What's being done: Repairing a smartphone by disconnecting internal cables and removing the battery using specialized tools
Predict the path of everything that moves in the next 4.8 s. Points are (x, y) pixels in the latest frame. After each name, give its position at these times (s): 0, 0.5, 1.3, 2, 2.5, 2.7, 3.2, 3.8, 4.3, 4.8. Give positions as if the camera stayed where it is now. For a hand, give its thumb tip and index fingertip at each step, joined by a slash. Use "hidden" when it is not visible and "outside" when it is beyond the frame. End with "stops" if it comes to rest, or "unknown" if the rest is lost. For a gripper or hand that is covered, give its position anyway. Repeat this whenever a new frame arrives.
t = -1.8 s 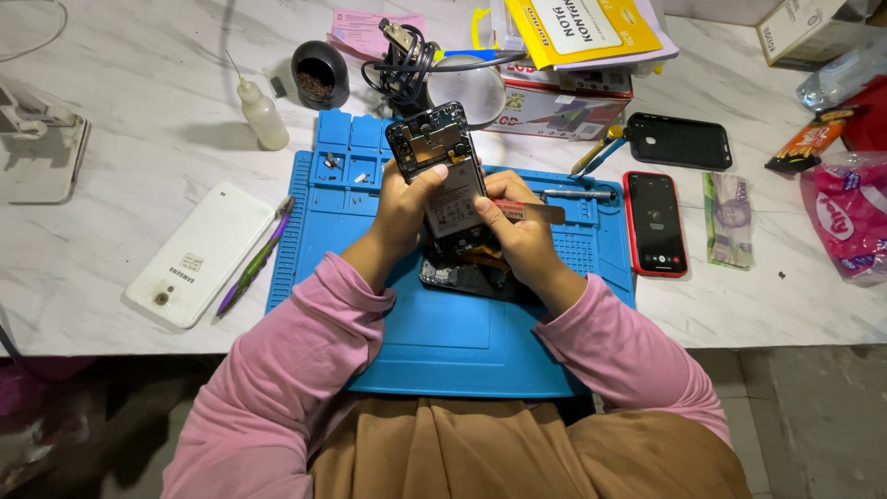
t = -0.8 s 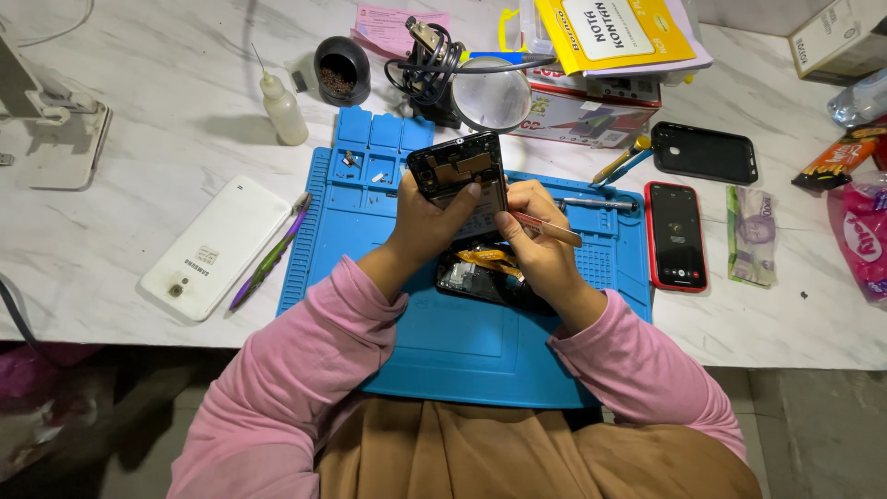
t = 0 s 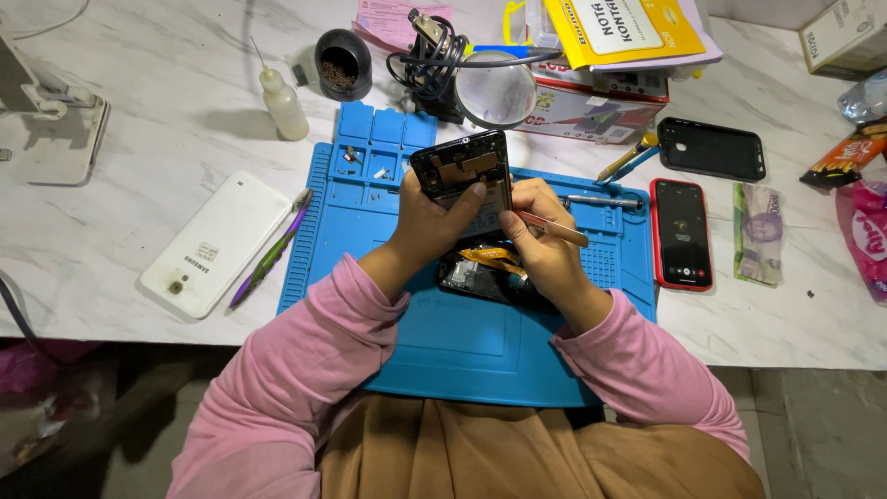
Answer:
left hand: (485, 181)/(486, 174) (484, 187)/(487, 168) (483, 177)/(480, 177) (484, 177)/(485, 178) (485, 174)/(485, 172) (483, 173)/(482, 171) (487, 173)/(478, 169) (484, 177)/(485, 177) (485, 169)/(484, 176) (433, 173)/(454, 174)

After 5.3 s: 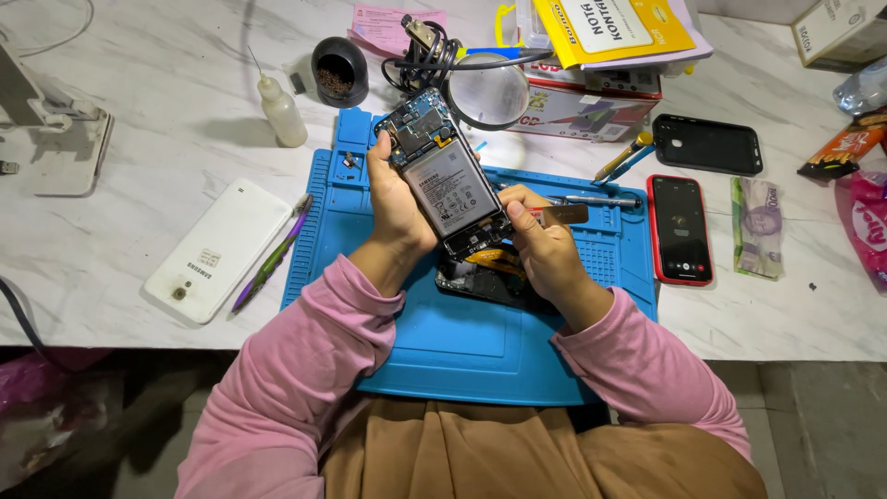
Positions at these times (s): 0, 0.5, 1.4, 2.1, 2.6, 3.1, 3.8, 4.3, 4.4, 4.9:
opened Samsung phone with exposed battery: (443, 175) (441, 173) (433, 151) (457, 163) (451, 160) (438, 157) (434, 156) stops
flat metal pry tool with red label: (549, 215) (543, 218) (588, 188) (560, 195) (563, 196) (564, 204) (557, 193) stops
left hand: (390, 142)/(436, 138) (396, 140)/(434, 131) (373, 128)/(473, 123) (408, 143)/(518, 153) (405, 155)/(518, 148) (393, 160)/(507, 140) (398, 169)/(501, 144) (395, 168)/(503, 143) (400, 171)/(501, 144) (392, 163)/(503, 140)
right hand: (512, 204)/(491, 218) (494, 223)/(491, 220) (571, 188)/(583, 164) (528, 209)/(549, 195) (536, 207)/(555, 196) (529, 209)/(553, 198) (532, 204)/(551, 188) (535, 203)/(556, 190) stops

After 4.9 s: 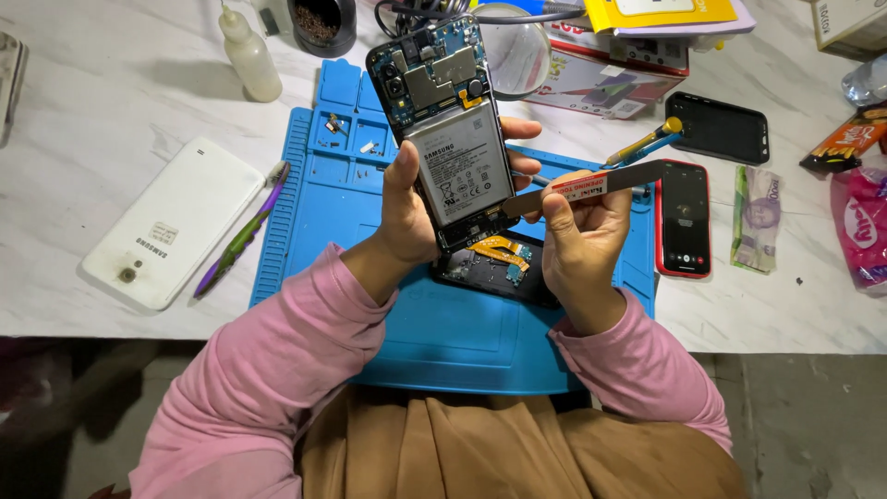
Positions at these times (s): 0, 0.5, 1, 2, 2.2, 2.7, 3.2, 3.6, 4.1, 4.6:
opened Samsung phone with exposed battery: (445, 134) (448, 137) (449, 137) (448, 139) (450, 139) (450, 136) (456, 137) (461, 141) (470, 156) (493, 175)
flat metal pry tool with red label: (583, 187) (574, 185) (583, 189) (588, 203) (580, 195) (582, 198) (580, 199) (583, 206) (552, 298) (594, 332)
left hand: (398, 144)/(531, 121) (401, 142)/(529, 122) (404, 152)/(536, 127) (402, 146)/(539, 133) (399, 134)/(533, 132) (402, 134)/(531, 129) (400, 144)/(514, 96) (402, 121)/(514, 97) (403, 127)/(523, 114) (415, 149)/(556, 142)
right hand: (553, 199)/(579, 182) (546, 197)/(569, 182) (555, 198)/(579, 185) (549, 206)/(580, 193) (546, 204)/(575, 188) (545, 208)/(575, 191) (551, 213)/(572, 193) (551, 215)/(575, 203) (526, 293)/(552, 291) (574, 329)/(592, 321)

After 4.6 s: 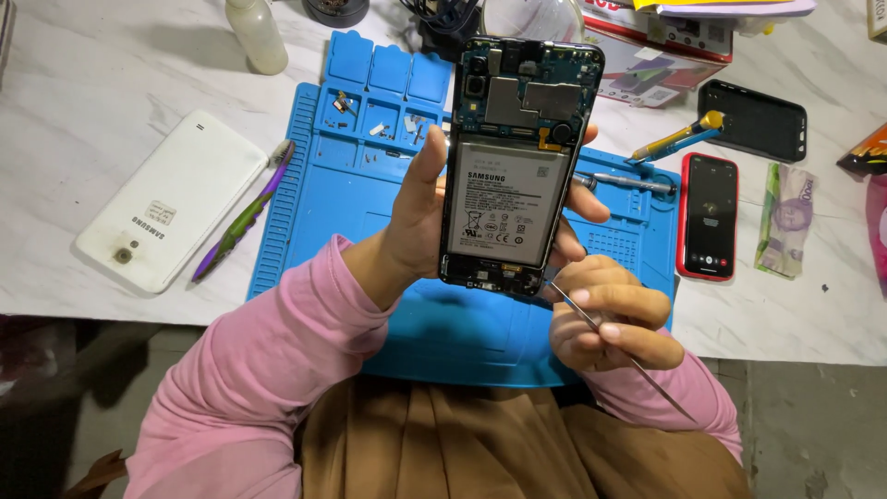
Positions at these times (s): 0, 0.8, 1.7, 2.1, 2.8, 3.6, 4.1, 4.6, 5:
opened Samsung phone with exposed battery: (516, 166) (420, 76) (455, 94) (494, 88) (465, 177) (510, 174) (522, 198) (516, 199) (424, 126)
flat metal pry tool with red label: (617, 347) (515, 185) (532, 193) (532, 193) (532, 193) hidden hidden hidden (656, 142)
left hand: (432, 134)/(588, 132) (336, 40)/(485, 40) (400, 58)/(505, 61) (454, 44)/(551, 65) (463, 156)/(487, 149) (509, 173)/(511, 157) (520, 193)/(528, 190) (511, 176)/(514, 186) (399, 72)/(409, 85)
right hand: (593, 339)/(613, 331) (541, 199)/(529, 190) (493, 383)/(479, 332) (498, 336)/(480, 305) (581, 153)/(574, 159) (536, 168)/(539, 169) (541, 167)/(544, 165) (535, 178)/(543, 177) (608, 143)/(623, 142)

